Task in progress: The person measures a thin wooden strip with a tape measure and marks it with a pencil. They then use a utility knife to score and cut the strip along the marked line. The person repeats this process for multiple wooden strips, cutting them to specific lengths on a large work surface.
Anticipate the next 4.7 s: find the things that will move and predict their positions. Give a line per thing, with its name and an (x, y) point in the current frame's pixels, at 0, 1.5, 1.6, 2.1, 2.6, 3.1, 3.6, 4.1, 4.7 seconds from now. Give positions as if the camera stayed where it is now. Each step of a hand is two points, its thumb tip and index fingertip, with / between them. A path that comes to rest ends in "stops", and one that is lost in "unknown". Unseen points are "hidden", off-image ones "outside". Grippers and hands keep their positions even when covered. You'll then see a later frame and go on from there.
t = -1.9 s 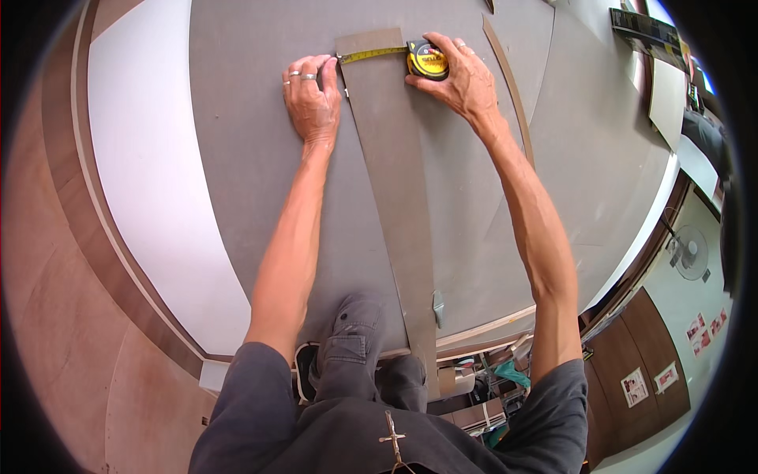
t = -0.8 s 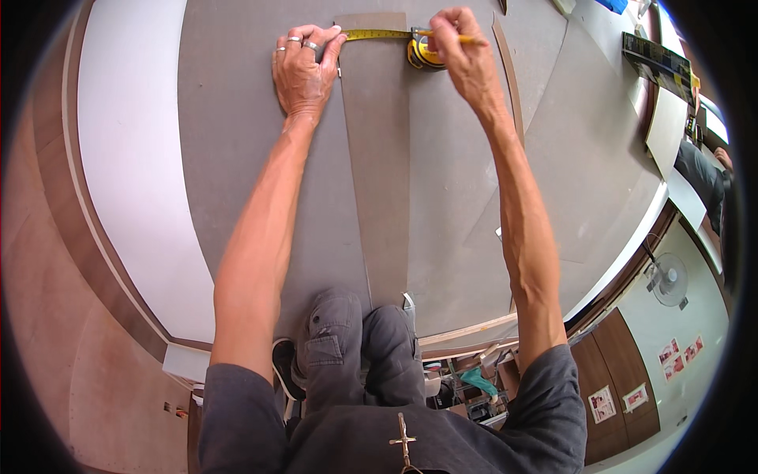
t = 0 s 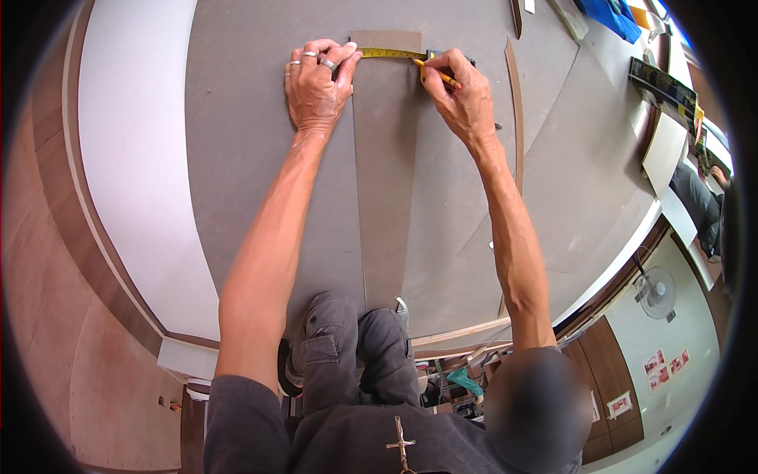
yellow and black tape measure: (431, 62) (442, 73) (436, 74) (418, 68) (468, 90) (330, 239) (322, 240) stops
yellow pencil: (437, 73) (475, 41) (456, 42) (446, 34) (510, 75) (349, 217) (450, 268) (554, 405) outside
wide gray-brown laminate strip: (385, 178) (385, 178) (385, 178) (371, 181) (377, 174) (419, 194) (449, 195) (431, 365) (412, 455)
left hand: (358, 56)/(351, 50) (352, 61)/(349, 51) (353, 63)/(347, 47) (345, 69)/(330, 37) (340, 63)/(332, 37) (409, 84)/(407, 67) (453, 138)/(450, 133) (446, 404)/(454, 396) (374, 472)/outside
right hand: (429, 67)/(435, 67) (432, 76)/(452, 53) (414, 88)/(436, 53) (405, 79)/(426, 39) (448, 95)/(487, 70) (324, 247)/(339, 221) (399, 277)/(438, 261) (520, 413)/(526, 399) outside

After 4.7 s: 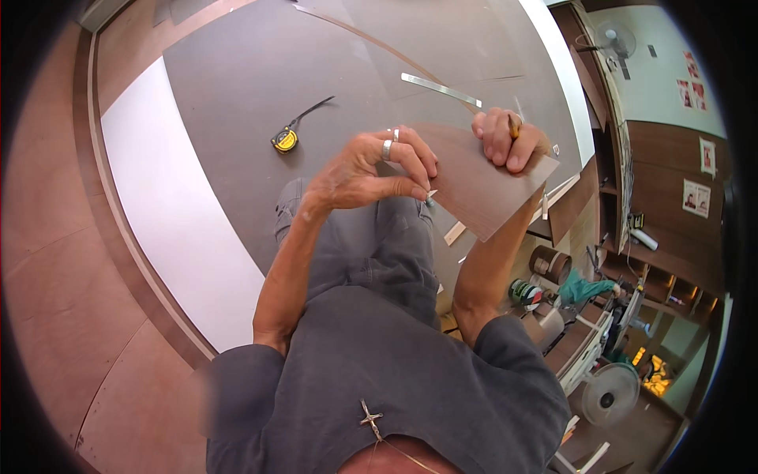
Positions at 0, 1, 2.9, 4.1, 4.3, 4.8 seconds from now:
yellow and black tape measure: (284, 140) (284, 140) (284, 140) (273, 146) (239, 173) (226, 178)
yellow pencil: (513, 127) (431, 94) hidden hidden hidden hidden
wide gray-brown laminate strip: (468, 178) (374, 183) (374, 183) (374, 183) (374, 183) (367, 139)
long pale wooden straightedge with yellow tab: (456, 232) (456, 232) (456, 232) (556, 184) (569, 193) (602, 207)
left hand: (422, 199)/(418, 191) (241, 219)/(245, 211) (238, 275)/(237, 263) (273, 162)/(269, 142) (241, 185)/(232, 166) (268, 139)/(246, 137)
right hand: (518, 166)/(515, 170) (408, 109)/(431, 72) (632, 258)/(643, 241) (531, 211)/(534, 217) (561, 206)/(563, 210) (641, 229)/(641, 234)

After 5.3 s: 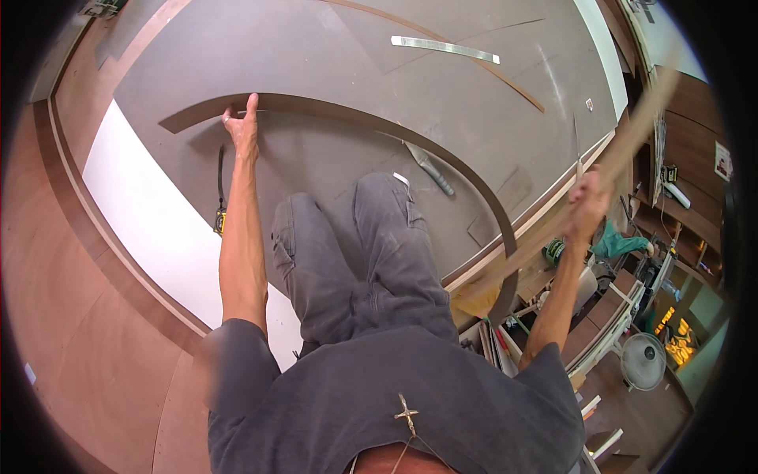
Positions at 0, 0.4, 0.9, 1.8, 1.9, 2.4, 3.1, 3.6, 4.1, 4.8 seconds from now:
wide gray-brown laminate strip: (379, 123) (370, 111) (382, 109) (327, 85) (320, 87) stops
long pale wooden straightedge with yellow tab: (589, 193) (452, 95) (431, 84) (315, 63) (318, 70) (320, 68) (314, 67) (313, 72) (325, 106) (337, 119)
gray-handled utility knife: (429, 168) (429, 168) (429, 168) (429, 168) (429, 168) (429, 168) (429, 168) (429, 168) (416, 174) (460, 198)
left hand: (255, 96)/(227, 110) (285, 56)/(238, 72) (300, 45)/(258, 45) (235, 51)/(225, 47) (238, 50)/(228, 50) (253, 46)/(227, 43) (253, 50)/(228, 46) unknown
right hand: (594, 172)/(595, 166) (477, 182)/(491, 172) (465, 152)/(477, 140) (377, 116)/(383, 97) (376, 117)/(381, 96) (379, 117)/(383, 94) (380, 120)/(385, 97) (381, 122)/(385, 98) (409, 178)/(416, 152) (450, 198)/(459, 182)

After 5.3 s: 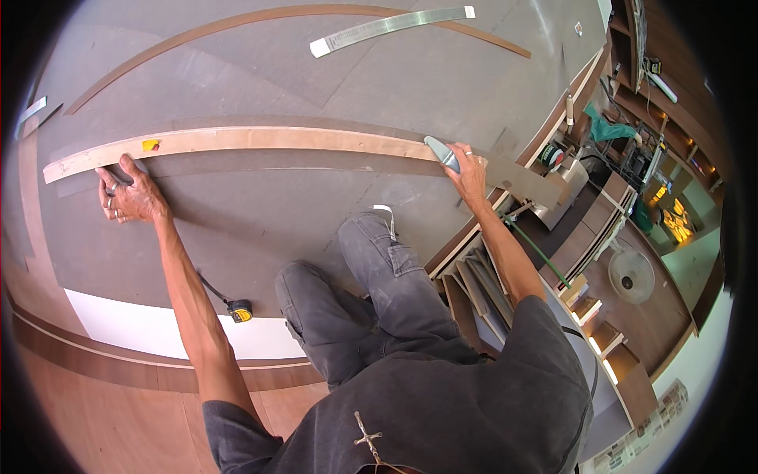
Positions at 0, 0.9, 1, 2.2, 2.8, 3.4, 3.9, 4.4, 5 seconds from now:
long pale wooden straightedge with yellow tab: (272, 137) (269, 138) (269, 137) (238, 138) (240, 138) (235, 137) (271, 134) (248, 137) (196, 144)
gray-handled utility knife: (444, 155) (445, 155) (445, 155) (450, 155) (450, 156) (446, 153) (451, 154) (444, 144) (343, 162)
left hand: (127, 153)/(101, 168) (128, 155)/(101, 171) (128, 155)/(101, 170) (138, 154)/(108, 168) (141, 154)/(108, 168) (135, 151)/(99, 173) (159, 140)/(102, 150) (176, 144)/(108, 151) (183, 141)/(116, 143)
right hand: (447, 168)/(449, 146) (449, 169)/(451, 148) (449, 169)/(451, 148) (455, 166)/(453, 145) (455, 168)/(453, 146) (452, 168)/(452, 145) (451, 162)/(454, 147) (434, 156)/(435, 144) (329, 164)/(325, 155)

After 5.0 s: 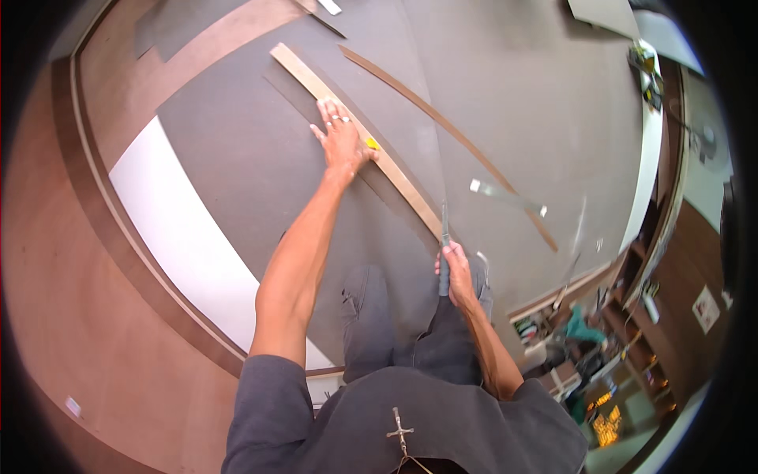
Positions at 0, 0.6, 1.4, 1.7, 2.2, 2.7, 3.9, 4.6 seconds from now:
gray-handled utility knife: (445, 249) (311, 64) (306, 61) (318, 68) (362, 115) (307, 61) (312, 60) (304, 58)
right hand: (443, 245)/(438, 238) (317, 79)/(317, 63) (315, 76)/(315, 63) (327, 86)/(325, 71) (375, 129)/(370, 115) (315, 72)/(316, 64) (320, 73)/(322, 64) (313, 71)/(315, 61)

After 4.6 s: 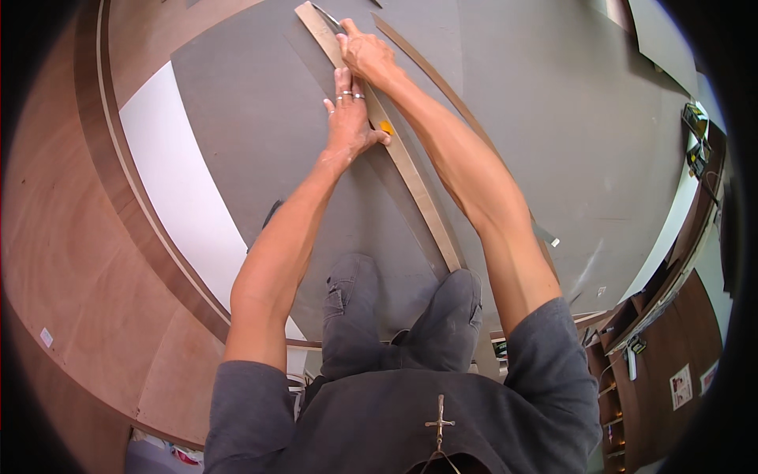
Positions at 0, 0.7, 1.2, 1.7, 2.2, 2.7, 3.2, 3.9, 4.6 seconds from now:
gray-handled utility knife: (334, 23) (378, 65) (336, 25) (340, 24) (429, 182) (341, 21) (334, 24) (424, 152) (340, 26)
right hand: (341, 37)/(346, 28) (386, 83)/(388, 72) (342, 39)/(348, 33) (345, 36)/(351, 29) (436, 197)/(436, 183) (342, 31)/(350, 24) (338, 40)/(346, 33) (431, 171)/(432, 159) (340, 37)/(348, 29)

